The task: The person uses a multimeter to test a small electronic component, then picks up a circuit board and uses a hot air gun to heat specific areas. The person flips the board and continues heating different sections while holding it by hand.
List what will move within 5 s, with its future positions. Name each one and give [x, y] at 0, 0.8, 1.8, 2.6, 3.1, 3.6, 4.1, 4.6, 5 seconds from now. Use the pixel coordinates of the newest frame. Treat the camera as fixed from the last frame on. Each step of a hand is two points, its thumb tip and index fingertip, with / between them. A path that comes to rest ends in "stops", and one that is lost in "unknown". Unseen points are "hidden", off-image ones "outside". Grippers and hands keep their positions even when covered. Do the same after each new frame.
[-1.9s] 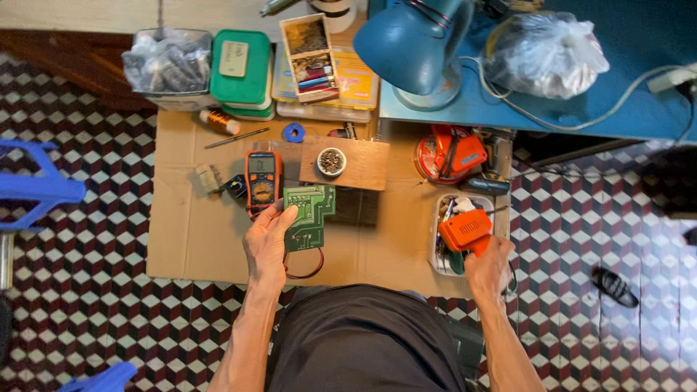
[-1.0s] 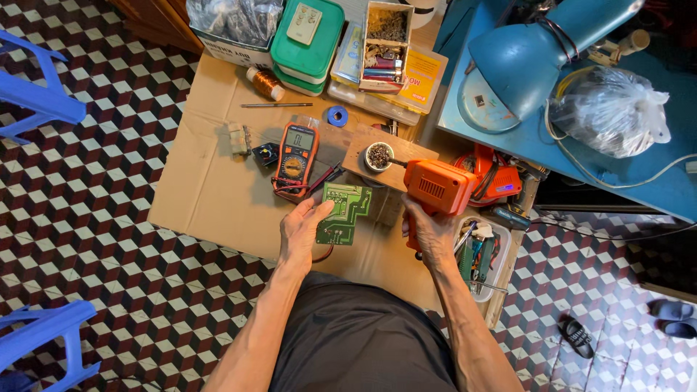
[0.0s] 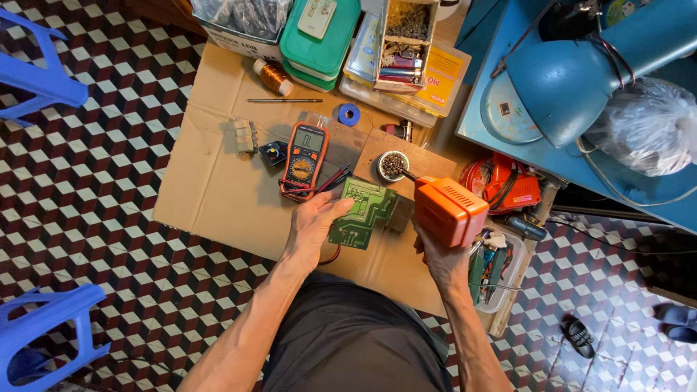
green circuit board: [359, 212] [436, 205] stops
orange soldering gun: [446, 213] [503, 260] stops
left hand: [346, 202]/[349, 191] [429, 189]/[430, 178] stops
right hand: [417, 225]/[420, 230] [457, 257]/[459, 245] [458, 251]/[461, 239] [462, 253]/[464, 245] [461, 252]/[464, 243] [461, 254]/[465, 245] stops

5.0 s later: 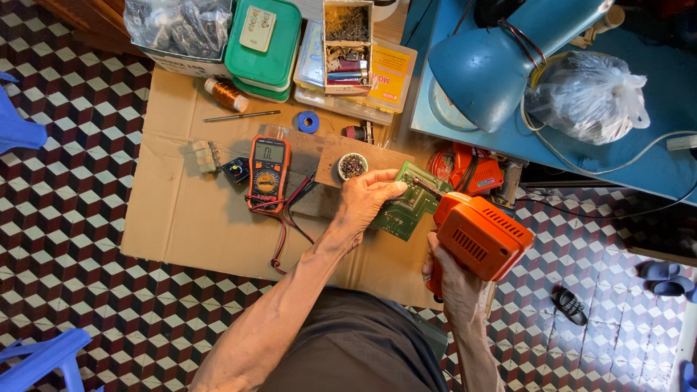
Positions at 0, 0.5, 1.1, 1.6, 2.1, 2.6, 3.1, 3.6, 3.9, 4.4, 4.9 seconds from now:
green circuit board: [409, 200] [408, 199] [409, 201] [409, 202] [408, 200] [404, 194] [405, 195] [388, 209] [330, 234] [334, 230] [383, 201]
orange soldering gun: [478, 240] [479, 239] [479, 237] [478, 237] [480, 240] [471, 239] [465, 236] [467, 237] [426, 210] [414, 206] [467, 239]
left hand: [402, 186]/[402, 173] [400, 186]/[402, 173] [401, 186]/[401, 174] [400, 186]/[400, 175] [399, 185]/[398, 174] [393, 185]/[392, 172] [392, 188]/[391, 172] [376, 202]/[376, 187] [314, 227]/[316, 216] [318, 224]/[320, 214] [369, 194]/[370, 178]
right hand: [436, 242]/[435, 238] [434, 243]/[436, 239] [434, 241]/[435, 237] [434, 242]/[435, 236] [435, 240]/[434, 236] [431, 243]/[434, 235] [426, 240]/[427, 233] [427, 242]/[429, 232] [392, 218]/[397, 216] [383, 214]/[388, 213] [423, 245]/[424, 233]

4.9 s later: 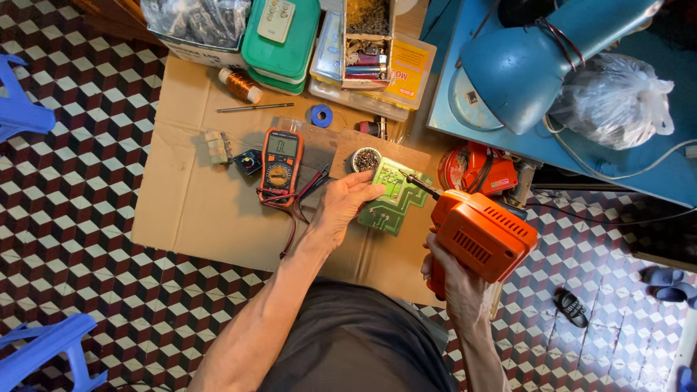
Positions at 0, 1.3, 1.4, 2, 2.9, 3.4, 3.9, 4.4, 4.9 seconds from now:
green circuit board: [392, 196] [412, 192] stops
left hand: [378, 188]/[379, 173] [401, 184]/[399, 167] stops

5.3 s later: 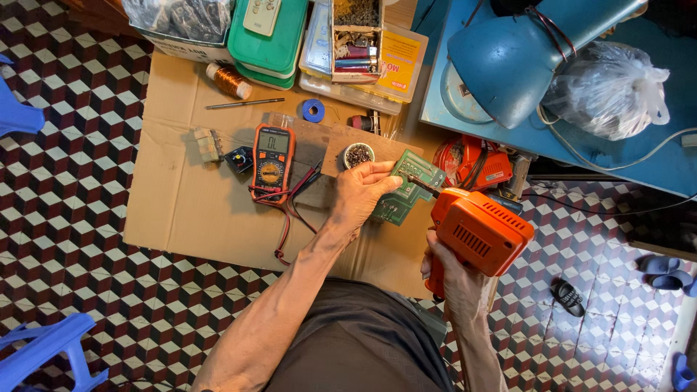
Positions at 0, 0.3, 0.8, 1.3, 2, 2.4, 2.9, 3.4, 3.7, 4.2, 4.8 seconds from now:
green circuit board: [406, 187] [406, 187] [406, 195] [405, 189] [430, 192] [437, 213] stops
orange soldering gun: [478, 234] [476, 234] [484, 234] [493, 239] [535, 243] [527, 236] [519, 237] stops
left hand: [397, 181]/[395, 164] [397, 181]/[396, 164] [394, 186]/[393, 168] [386, 181]/[390, 166] [404, 182]/[403, 157] [422, 194]/[421, 169] [426, 194]/[421, 170] [427, 196]/[422, 173] stops
right hand: [433, 240]/[436, 231] [432, 238]/[434, 231] [441, 237]/[445, 230] [451, 241]/[456, 229] [494, 224]/[503, 215] [481, 221]/[499, 213] [473, 223]/[492, 216] [476, 226]/[505, 219] [474, 227]/[498, 218] stops

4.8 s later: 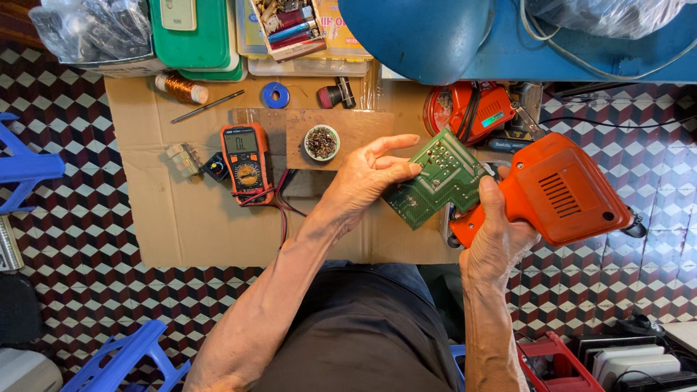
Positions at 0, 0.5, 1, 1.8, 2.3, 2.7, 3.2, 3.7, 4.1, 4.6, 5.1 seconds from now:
green circuit board: [435, 179] [431, 180] [432, 182] [428, 180] [429, 180] [429, 179] [425, 176] [403, 151] [395, 156] stops
orange soldering gun: [551, 193] [547, 193] [544, 193] [538, 193] [538, 194] [537, 195] [537, 199] [539, 226] [500, 211] [492, 205] [489, 202]
left hand: [414, 169]/[416, 140] [411, 168]/[413, 141] [403, 174]/[411, 161] [405, 172]/[408, 158] [404, 170]/[409, 157] [405, 171]/[409, 157] [406, 178]/[408, 162] [384, 150]/[388, 134] [378, 145]/[387, 136] [377, 144]/[383, 131] [376, 144]/[382, 132]
right hand: [484, 187]/[520, 169] [482, 188]/[509, 174] [482, 185]/[511, 172] [476, 189]/[509, 172] [475, 189]/[510, 171] [475, 190]/[506, 172] [478, 186]/[502, 175] [473, 216]/[487, 201] [442, 215]/[450, 197] [434, 213]/[439, 198] [432, 212]/[436, 198]

